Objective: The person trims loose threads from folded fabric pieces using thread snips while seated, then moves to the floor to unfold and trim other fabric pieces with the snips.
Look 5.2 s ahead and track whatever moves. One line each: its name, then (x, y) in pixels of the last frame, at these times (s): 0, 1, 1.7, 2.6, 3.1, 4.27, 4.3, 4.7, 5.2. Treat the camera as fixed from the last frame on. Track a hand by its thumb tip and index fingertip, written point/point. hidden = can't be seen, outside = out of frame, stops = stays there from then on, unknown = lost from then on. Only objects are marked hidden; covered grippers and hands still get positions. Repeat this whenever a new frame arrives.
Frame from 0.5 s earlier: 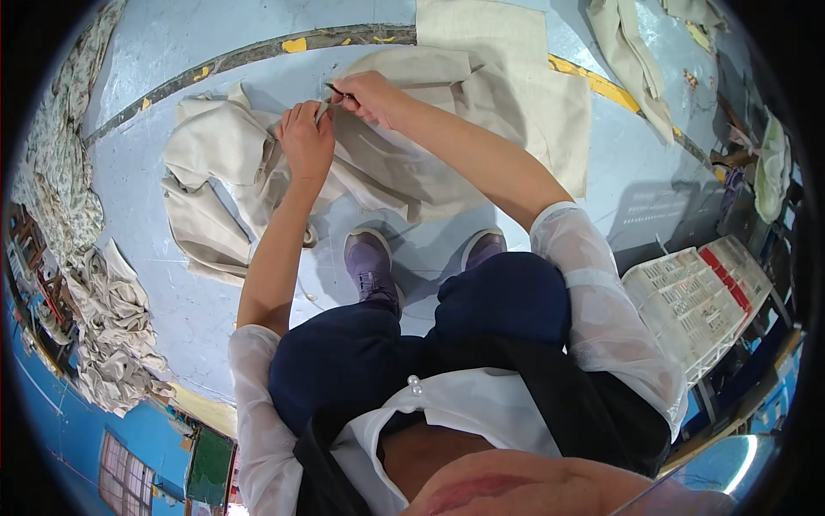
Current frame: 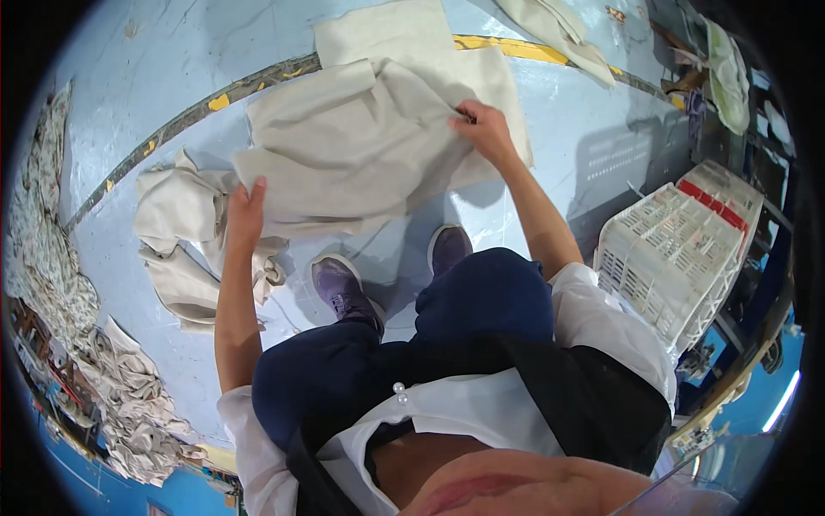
black thread snips: (467, 117) (455, 93) (414, 124) (309, 99) (331, 97) (436, 50) (443, 60) (403, 137) (534, 118)
beige fabric piece: (361, 144) (401, 175) (401, 175) (401, 175) (401, 175) (401, 175) (401, 175) (401, 175) hidden
beige fabric piece: (181, 204) (174, 228) (329, 144) (322, 150) (317, 149) (335, 112) (338, 113) (337, 150) (435, 127)
left hand: (266, 180)/(264, 181) (185, 233)/(170, 236) (283, 184)/(283, 179) (264, 137)/(270, 126) (260, 145)/(267, 137) (360, 140)/(374, 121) (357, 145)/(370, 124) (268, 137)/(270, 129) (385, 163)/(372, 135)
right hand: (452, 124)/(463, 117) (437, 92)/(440, 84) (396, 94)/(395, 97) (303, 107)/(313, 115) (312, 86)/(320, 107) (414, 56)/(418, 68) (420, 49)/(418, 61) (400, 151)/(398, 134) (533, 111)/(536, 108)

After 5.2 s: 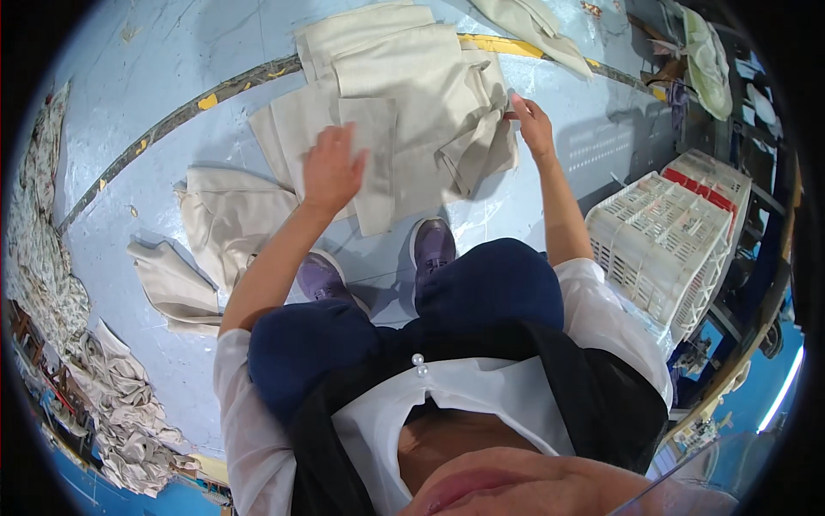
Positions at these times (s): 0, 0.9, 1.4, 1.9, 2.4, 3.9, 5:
black thread snips: (513, 111) (496, 95) (353, 117) (359, 131) (351, 132) (419, 66) (304, 96)
beige fabric piece: (412, 119) (417, 91) stops
beige fabric piece: (235, 219) (243, 215) (245, 148) (277, 128) (276, 131) (316, 113) (296, 163)
left hand: (366, 157)/(353, 129) (207, 188)/(205, 193) (276, 150)/(264, 125) (323, 157)/(289, 115) (318, 162)/(296, 142) (265, 136)/(253, 117) (269, 122)/(272, 109)
right hand: (511, 104)/(516, 102) (483, 88)/(486, 82) (346, 100)/(344, 122) (348, 123)/(364, 143) (332, 122)/(344, 150) (399, 84)/(389, 71) (301, 112)/(320, 109)

